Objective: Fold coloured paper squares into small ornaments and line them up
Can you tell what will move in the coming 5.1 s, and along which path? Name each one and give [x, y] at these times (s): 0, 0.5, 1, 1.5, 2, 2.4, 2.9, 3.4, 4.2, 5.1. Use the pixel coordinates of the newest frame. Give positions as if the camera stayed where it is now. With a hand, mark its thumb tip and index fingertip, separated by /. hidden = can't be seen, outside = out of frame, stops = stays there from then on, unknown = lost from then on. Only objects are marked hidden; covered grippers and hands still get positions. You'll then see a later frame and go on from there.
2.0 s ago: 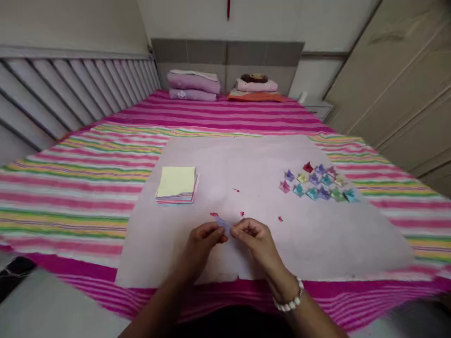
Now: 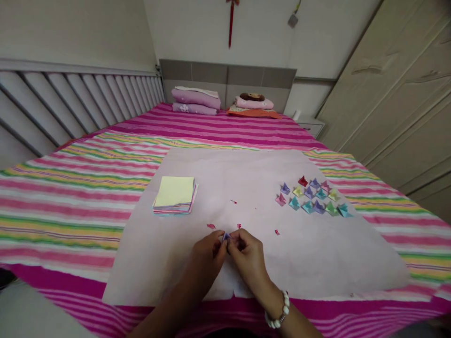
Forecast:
left hand: [225, 243]/[227, 235] [217, 247]/[230, 245] [223, 241]/[220, 238] [225, 239]/[226, 245] [222, 233]/[218, 250] [224, 241]/[220, 229] [223, 244]/[220, 241] [225, 249]/[223, 247] [228, 244]/[217, 240] [224, 241]/[225, 243]
right hand: [228, 239]/[228, 245] [229, 239]/[227, 239] [227, 236]/[226, 248] [217, 248]/[226, 260] [217, 250]/[217, 267] [225, 244]/[230, 253] [227, 245]/[231, 233] [227, 249]/[226, 245] [227, 245]/[231, 235] [228, 242]/[236, 237]

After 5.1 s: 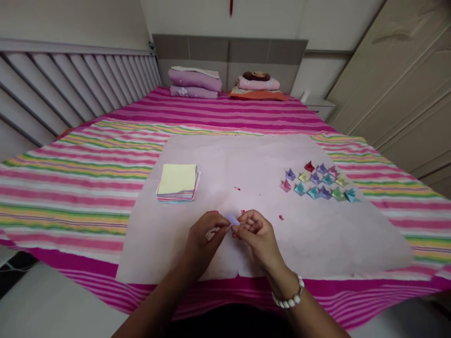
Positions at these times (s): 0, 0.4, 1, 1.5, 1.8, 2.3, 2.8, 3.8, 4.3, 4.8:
purple folded paper ornament: [231, 222] [230, 226] [228, 227] [229, 232] [229, 230] [229, 229] [231, 219] [229, 217] [230, 208] [230, 203]
left hand: [228, 227]/[229, 229] [230, 230]/[232, 224] [226, 228]/[228, 231] [228, 231]/[220, 239] [228, 229]/[221, 237] [227, 223]/[220, 236] [223, 221]/[226, 222] [227, 215]/[230, 215] [226, 206]/[227, 207] [227, 203]/[228, 203]
right hand: [232, 227]/[240, 223] [232, 229]/[237, 220] [231, 228]/[228, 225] [231, 230]/[231, 232] [232, 228]/[234, 232] [232, 224]/[232, 223] [238, 215]/[237, 215] [234, 212]/[232, 217] [237, 207]/[235, 210] [234, 202]/[233, 204]

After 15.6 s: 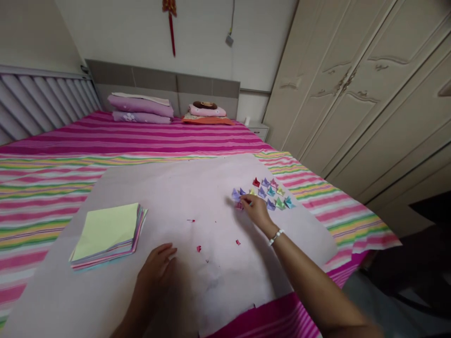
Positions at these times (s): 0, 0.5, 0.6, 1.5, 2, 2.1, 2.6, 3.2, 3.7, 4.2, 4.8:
purple folded paper ornament: [236, 195] [252, 180] [251, 181] [246, 185] stops
left hand: [171, 258]/[175, 252] [164, 283]/[171, 272] [165, 283]/[173, 274] [142, 240]/[126, 229] [135, 240]/[129, 231] [132, 239]/[129, 232] [120, 236]/[128, 230] [124, 235]/[129, 231] [133, 235]/[129, 231] [123, 235]/[129, 237] [134, 233]/[131, 236]
right hand: [243, 201]/[237, 200] [257, 183]/[253, 183] [256, 184]/[252, 184] [176, 237]/[173, 235] [176, 241]/[172, 242] [176, 241]/[172, 242] [176, 239]/[171, 242] stops

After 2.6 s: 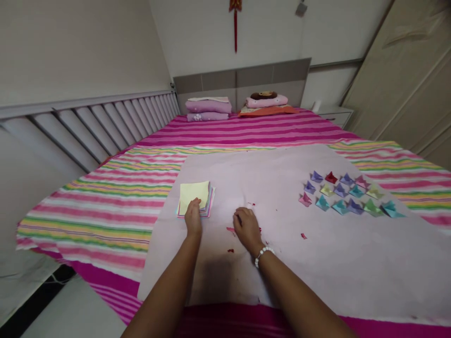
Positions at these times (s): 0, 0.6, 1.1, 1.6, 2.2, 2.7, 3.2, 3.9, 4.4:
pale yellow paper square: [194, 195] [193, 196] [195, 196] [194, 195] [195, 195] [196, 196] [183, 196] [253, 255] [246, 254]
left hand: [198, 203]/[202, 200] [200, 202]/[202, 201] [205, 204]/[203, 201] [199, 202]/[203, 205] [207, 203]/[204, 204] [203, 202]/[204, 207] [192, 201]/[194, 204] [230, 242]/[222, 229] [232, 244]/[218, 220]
right hand: [236, 215]/[232, 217] [236, 216]/[232, 217] [236, 215]/[232, 217] [237, 215]/[232, 217] [237, 215]/[232, 217] [237, 215]/[233, 217] [232, 215]/[233, 216] [264, 238]/[261, 232] [267, 248]/[264, 228]

